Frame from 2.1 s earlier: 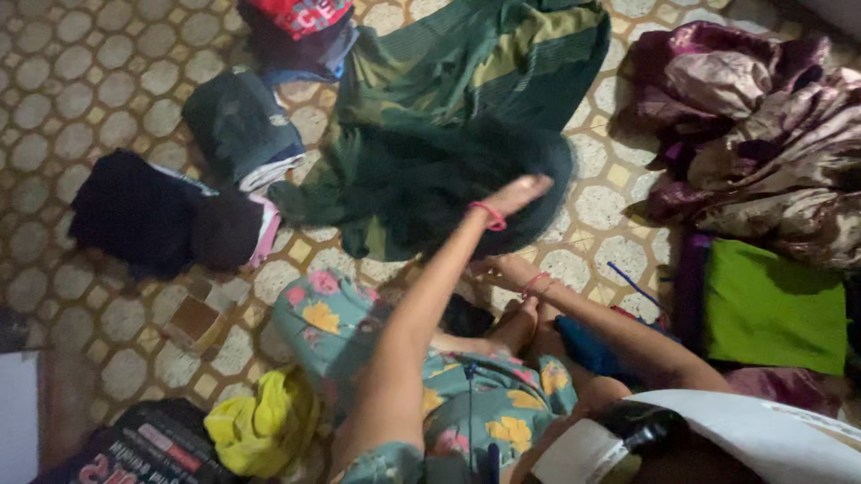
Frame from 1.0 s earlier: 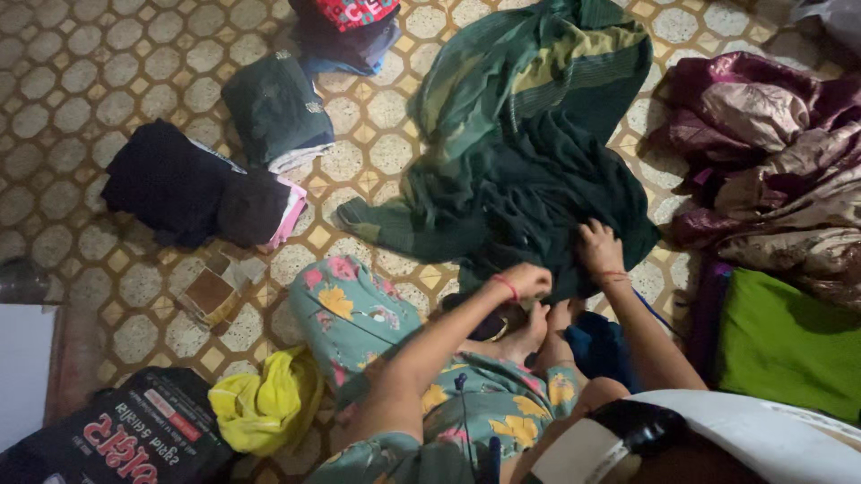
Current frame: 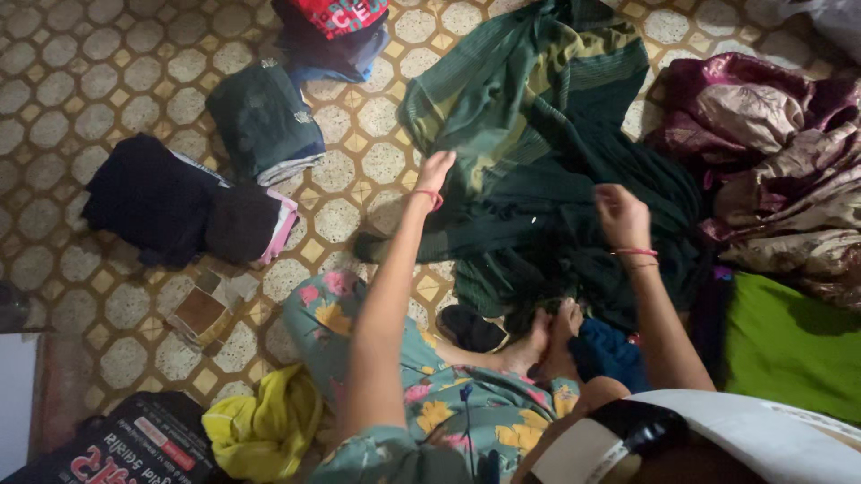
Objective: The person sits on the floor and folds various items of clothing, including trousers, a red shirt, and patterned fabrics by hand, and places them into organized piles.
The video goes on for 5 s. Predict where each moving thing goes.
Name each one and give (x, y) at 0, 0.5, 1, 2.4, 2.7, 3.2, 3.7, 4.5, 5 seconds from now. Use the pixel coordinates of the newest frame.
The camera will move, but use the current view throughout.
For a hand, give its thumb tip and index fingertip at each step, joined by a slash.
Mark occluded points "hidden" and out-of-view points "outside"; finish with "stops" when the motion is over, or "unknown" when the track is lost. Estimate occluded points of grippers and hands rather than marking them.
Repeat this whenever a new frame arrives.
left hand: (453, 159)/(450, 154) (454, 161)/(458, 158) (399, 194)/(400, 179) (412, 187)/(407, 182) (414, 189)/(410, 189) (337, 176)/(335, 178) (325, 191)/(323, 193) stops
right hand: (597, 195)/(598, 190) (488, 174)/(485, 143) (592, 141)/(590, 149) (512, 200)/(515, 193) (487, 208)/(485, 192) (539, 212)/(538, 203) (575, 190)/(579, 188) (553, 208)/(554, 204) (548, 220)/(549, 208)

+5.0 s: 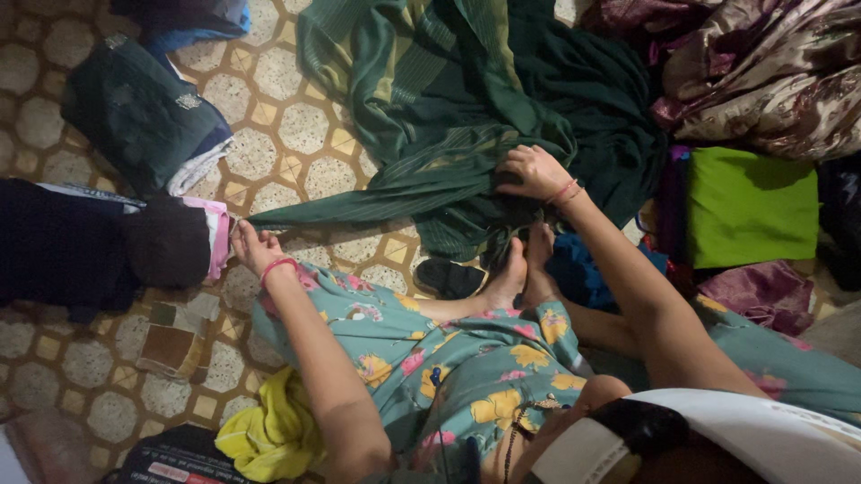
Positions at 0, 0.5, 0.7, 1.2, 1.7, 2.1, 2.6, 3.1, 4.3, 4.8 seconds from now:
dark green saree with gold-striped border: (479, 121) (483, 122) (484, 121) (492, 118) (484, 117) (473, 112) (466, 114) (469, 115) (477, 126) (481, 139)
left hand: (242, 224)/(241, 226) (241, 226)/(240, 229) (240, 232)/(238, 232) (463, 225)/(446, 200) (428, 240)/(417, 235) (436, 246)/(427, 237) (437, 247)/(429, 240) (437, 246)/(429, 240) (308, 232)/(296, 226) (438, 228)/(424, 224)
right hand: (502, 186)/(501, 172) (515, 166)/(514, 161) (515, 156)/(514, 151) (449, 214)/(450, 205) (462, 195)/(452, 178) (461, 134)/(448, 123) (447, 124)/(431, 123) (440, 122)/(427, 122) (465, 171)/(462, 166) (438, 226)/(436, 217)

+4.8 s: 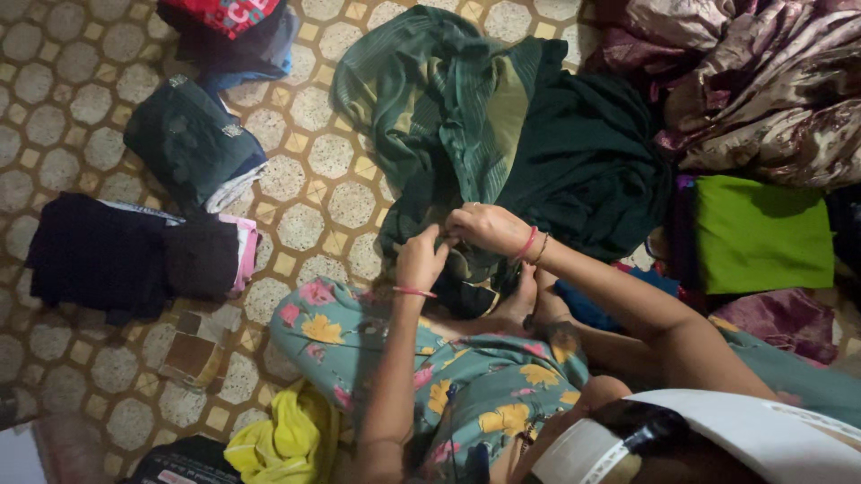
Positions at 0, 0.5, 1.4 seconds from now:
left hand: (453, 238)/(440, 234) (470, 285)/(462, 281) (480, 297)/(468, 291)
right hand: (453, 235)/(451, 226) (474, 174)/(465, 169) (459, 164)/(458, 164)

